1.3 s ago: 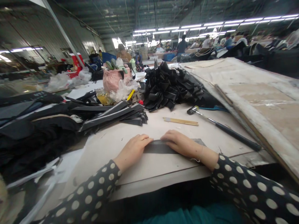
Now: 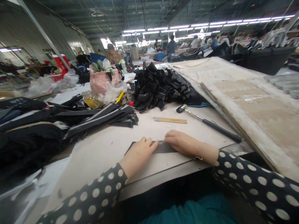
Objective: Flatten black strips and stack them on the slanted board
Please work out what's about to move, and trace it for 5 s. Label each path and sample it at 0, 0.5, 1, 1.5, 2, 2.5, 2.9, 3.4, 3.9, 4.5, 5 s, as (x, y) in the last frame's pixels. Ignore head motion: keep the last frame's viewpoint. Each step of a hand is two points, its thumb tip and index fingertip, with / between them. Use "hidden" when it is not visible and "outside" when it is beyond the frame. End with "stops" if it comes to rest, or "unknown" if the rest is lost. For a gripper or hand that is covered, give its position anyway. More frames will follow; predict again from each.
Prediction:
black strip with angled ends: (162, 147) (167, 146) (171, 146) (166, 146) (167, 148) (159, 163) (158, 165) stops
left hand: (149, 148)/(158, 142) (162, 145)/(167, 141) (166, 147)/(169, 146) (171, 146)/(176, 143) (171, 142)/(175, 140) (174, 144)/(180, 141) (174, 145)/(180, 140) (176, 144)/(181, 136) (176, 143)/(178, 136) stops
right hand: (170, 143)/(164, 146) (178, 141)/(169, 136) (183, 142)/(177, 145) (189, 140)/(180, 130) (194, 144)/(193, 143) (186, 138)/(184, 137) (189, 138)/(182, 139) (189, 140)/(184, 141) (196, 138)/(189, 140) (192, 142)/(193, 146) (182, 139)/(178, 139)

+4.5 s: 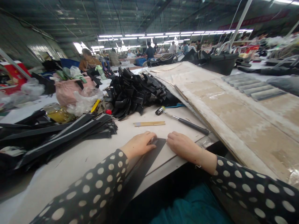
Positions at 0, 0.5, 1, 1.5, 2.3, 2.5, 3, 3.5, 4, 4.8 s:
black strip with angled ends: (138, 174) (137, 174) (136, 175) (129, 161) (130, 156) (130, 156) (131, 155) (144, 153) (141, 149) (146, 146)
left hand: (155, 147)/(156, 140) (155, 147)/(156, 140) (153, 146)/(154, 132) (150, 142)/(150, 141) (151, 147)/(153, 145) (151, 150)/(153, 150) (151, 149)/(152, 140) (149, 143)/(150, 146) (115, 154)/(119, 149) (116, 160)/(120, 153)
right hand: (169, 143)/(170, 146) (160, 142)/(157, 142) (159, 140)/(160, 141) (159, 141)/(159, 142) (159, 141)/(160, 144) (160, 147)/(161, 149) (159, 137)/(159, 141) (159, 138)/(163, 140) (152, 129)/(154, 130) (121, 153)/(121, 155)

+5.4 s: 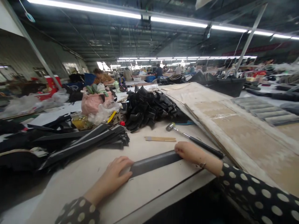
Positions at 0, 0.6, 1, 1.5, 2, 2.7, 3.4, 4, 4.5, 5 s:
black strip with angled ends: (152, 164) (150, 164) (154, 168) (144, 167) (137, 157) (90, 136) hidden hidden hidden hidden
bunch of black strips: (88, 139) (88, 139) (88, 139) (88, 139) (88, 139) (88, 139) (98, 147) (77, 138) (100, 154) (94, 175)
left hand: (130, 173)/(134, 165) (129, 173)/(133, 165) (129, 175)/(135, 163) (128, 164)/(133, 166) (122, 164)/(128, 158) (86, 137)/(88, 135) (102, 153)/(104, 143) (80, 134)/(84, 128) (104, 164)/(111, 144) (90, 176)/(93, 172)
right hand: (179, 152)/(177, 154) (163, 145)/(161, 148) (151, 160)/(152, 162) (149, 159)/(152, 163) (132, 157)/(127, 158) (136, 157)/(129, 158) (138, 157)/(131, 159) (138, 157)/(131, 160) (133, 147)/(133, 142) (128, 138)/(124, 146)

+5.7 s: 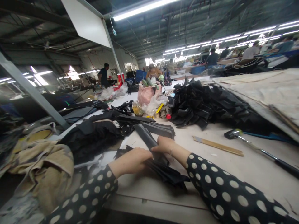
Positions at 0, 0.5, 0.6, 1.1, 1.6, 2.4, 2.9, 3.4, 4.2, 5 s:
bunch of black strips: (153, 167) (155, 163) (155, 163) (156, 161) (157, 161) (162, 145) (166, 146) (148, 125) (150, 127) (150, 127)
black strip with angled ends: (150, 142) (152, 141) (152, 143) (153, 144) (152, 144) (194, 118) (205, 122) (203, 151) (216, 176) (209, 176)
mallet with black handle: (278, 162) (278, 162) (278, 162) (278, 162) (278, 162) (278, 162) (278, 162) (278, 162) (285, 164) (242, 192)
left hand: (145, 163)/(150, 164) (147, 161)/(150, 161) (148, 160)/(152, 160) (151, 161)/(154, 159) (151, 160)/(154, 158) (156, 146)/(162, 142) (162, 148)/(164, 145) (152, 130)/(157, 121) (184, 164)/(188, 158) (185, 165)/(187, 163)
right hand: (153, 150)/(159, 143) (166, 138)/(160, 135) (167, 140)/(161, 139) (165, 147)/(165, 145) (168, 146)/(165, 144) (205, 130)/(201, 122) (210, 135)/(207, 128) (217, 156)/(206, 150) (292, 171)/(281, 160) (254, 209)/(234, 183)

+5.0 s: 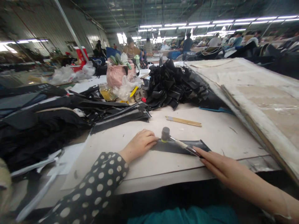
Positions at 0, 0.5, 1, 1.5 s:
black strip with angled ends: (172, 147) (171, 145) (170, 146) (164, 144)
mallet with black handle: (197, 153) (191, 139) (181, 149) (182, 135)
left hand: (156, 143)/(159, 141) (156, 143)/(154, 140) (154, 142)/(149, 136) (144, 140)/(146, 140)
right hand: (203, 162)/(192, 148) (197, 154)/(188, 138) (189, 158)/(179, 146) (187, 149)/(179, 135)

